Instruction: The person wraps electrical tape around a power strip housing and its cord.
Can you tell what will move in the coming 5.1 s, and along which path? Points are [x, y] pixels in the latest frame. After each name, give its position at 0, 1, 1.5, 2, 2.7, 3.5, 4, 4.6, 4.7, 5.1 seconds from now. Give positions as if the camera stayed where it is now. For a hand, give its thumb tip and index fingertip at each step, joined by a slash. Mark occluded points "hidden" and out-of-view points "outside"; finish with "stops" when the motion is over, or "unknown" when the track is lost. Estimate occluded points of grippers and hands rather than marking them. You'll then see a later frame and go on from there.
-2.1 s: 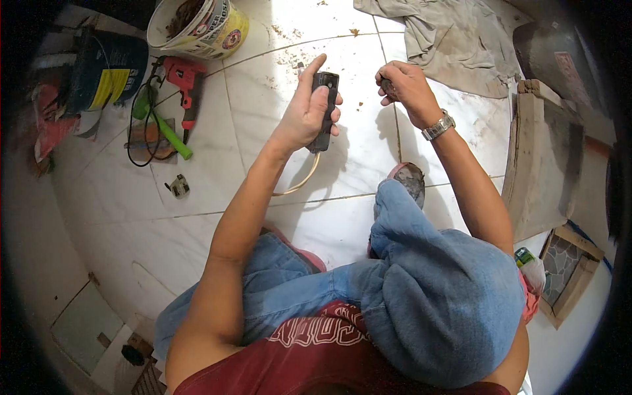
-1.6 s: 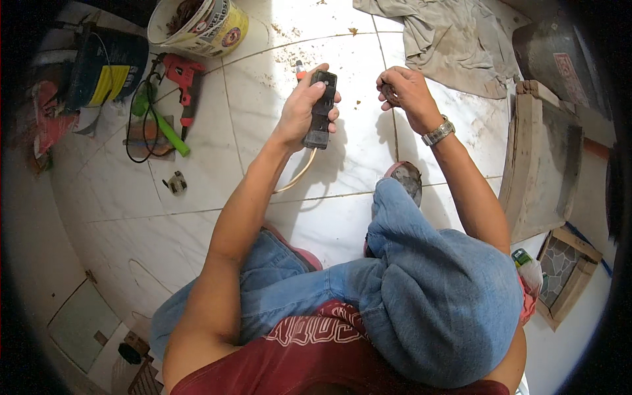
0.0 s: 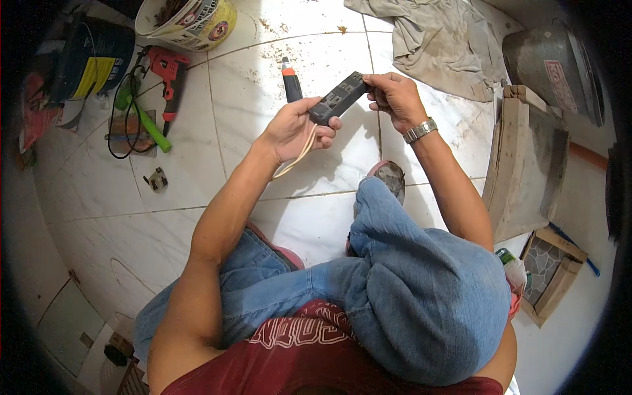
black power strip with cream cord: [339, 98] [322, 65] [321, 69] [331, 67] [344, 76] [353, 77] [352, 74] [341, 75] [338, 74] [336, 76]
roll of black electrical tape: [378, 96] [368, 105] [364, 103] [367, 88] [365, 105] [363, 111] [359, 112] stops
left hand: [318, 100]/[343, 103] [338, 101]/[326, 79] [348, 98]/[329, 81] [345, 94]/[331, 72] [348, 110]/[338, 69] [346, 110]/[334, 73] [343, 90]/[336, 79] [329, 83]/[334, 79] [325, 81]/[332, 78] [321, 83]/[333, 80]
right hand: [366, 77]/[373, 85] [366, 93]/[352, 97] [350, 104]/[345, 95] [373, 94]/[374, 96] [356, 89]/[352, 96] [354, 93]/[354, 103] [354, 94]/[354, 107] [341, 91]/[358, 107] [343, 92]/[356, 108] [337, 91]/[349, 105]

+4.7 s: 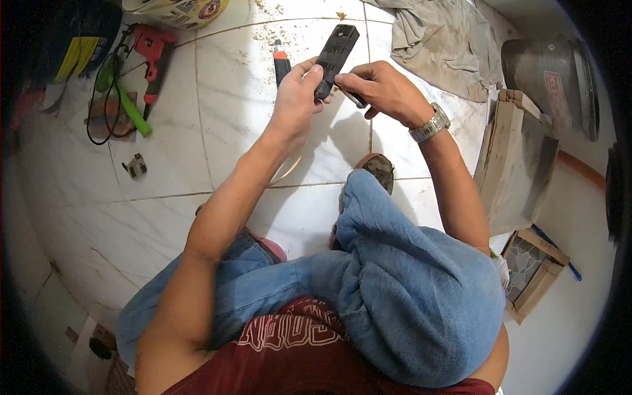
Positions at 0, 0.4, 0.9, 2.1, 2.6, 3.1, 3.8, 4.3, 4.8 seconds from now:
black power strip with cream cord: [335, 61] [332, 63] [324, 59] [316, 50] [315, 51] [323, 57] [323, 58] [322, 56] [312, 47]
roll of black electrical tape: [354, 98] [355, 98] hidden [331, 76] [338, 78] [354, 93] [344, 86] [340, 82] [345, 74]
left hand: [321, 67]/[328, 65] [317, 69]/[329, 67] [311, 67]/[327, 73] [304, 59]/[315, 54] [312, 68]/[315, 57] [304, 56]/[322, 44] [314, 63]/[325, 48] [319, 66]/[325, 52] [302, 58]/[316, 45]
right hand: [340, 80]/[351, 97] [333, 78]/[344, 94] [322, 78]/[337, 89] [343, 75]/[337, 82] [344, 81]/[346, 85] [338, 76]/[337, 87] [340, 80]/[339, 91] [339, 79]/[341, 89] [328, 70]/[332, 76]

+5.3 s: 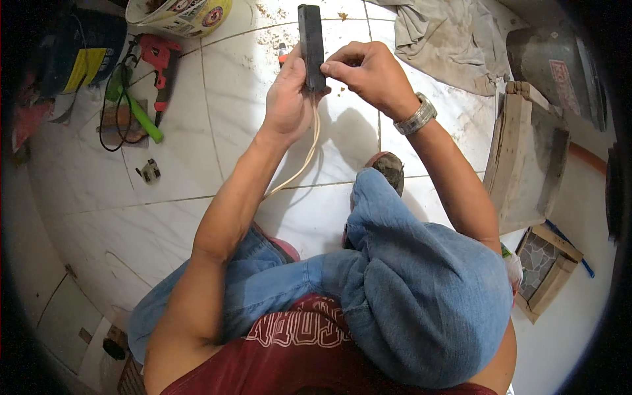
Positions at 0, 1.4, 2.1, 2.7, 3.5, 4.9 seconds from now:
black power strip with cream cord: [312, 48] [301, 48] [313, 52] [305, 50] [304, 39] [316, 32]
roll of black electrical tape: [352, 65] [348, 68] [342, 74] [348, 73] [347, 59] [339, 59]
left hand: [294, 57]/[312, 44] [283, 58]/[318, 53] [309, 66]/[318, 73] [305, 63]/[311, 67] [303, 51]/[316, 53] [314, 69]/[309, 35]
right hand: [325, 69]/[328, 70] [323, 73]/[321, 72] [323, 76]/[330, 81] [329, 74]/[329, 82] [322, 63]/[324, 63] [335, 72]/[318, 47]

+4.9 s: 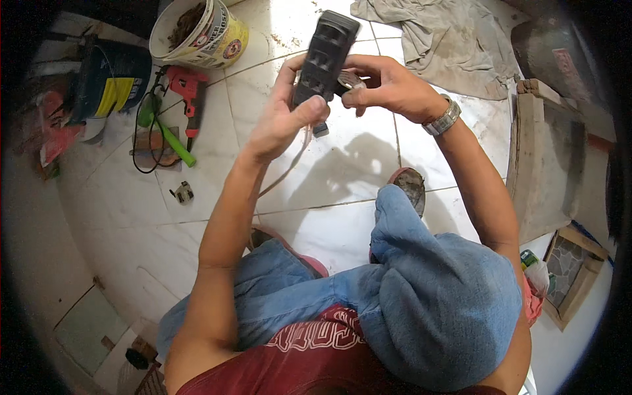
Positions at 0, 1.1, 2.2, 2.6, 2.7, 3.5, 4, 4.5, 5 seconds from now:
black power strip with cream cord: [324, 61] [367, 124] [366, 85] [349, 79] [347, 80] [341, 79] stops
roll of black electrical tape: [349, 84] [366, 115] [375, 108] [363, 109] [363, 108] hidden hidden hidden hidden
left hand: [326, 96]/[319, 65] [380, 154]/[374, 123] [352, 100]/[364, 97] [335, 93]/[356, 96] [330, 91]/[356, 100] [321, 88]/[354, 100] [318, 88]/[350, 90] [326, 88]/[351, 96] [319, 91]/[348, 95]
right hand: [345, 97]/[330, 74] [380, 113]/[353, 115] [370, 116]/[377, 103] [366, 112]/[375, 113] [365, 109]/[373, 110] [361, 102]/[367, 103] [351, 103]/[359, 103] [358, 101]/[366, 96] [351, 102]/[362, 99]

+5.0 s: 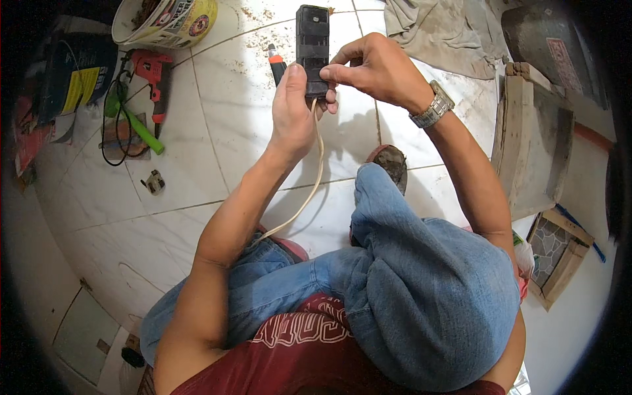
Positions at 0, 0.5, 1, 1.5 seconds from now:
black power strip with cream cord: [313, 51] [301, 50] [289, 48] [291, 44]
left hand: [292, 64]/[324, 68] [300, 61]/[318, 69] [292, 56]/[308, 60] [274, 55]/[310, 57]
right hand: [328, 75]/[341, 72] [318, 63]/[331, 71] [321, 68]/[324, 61] [314, 69]/[317, 67]

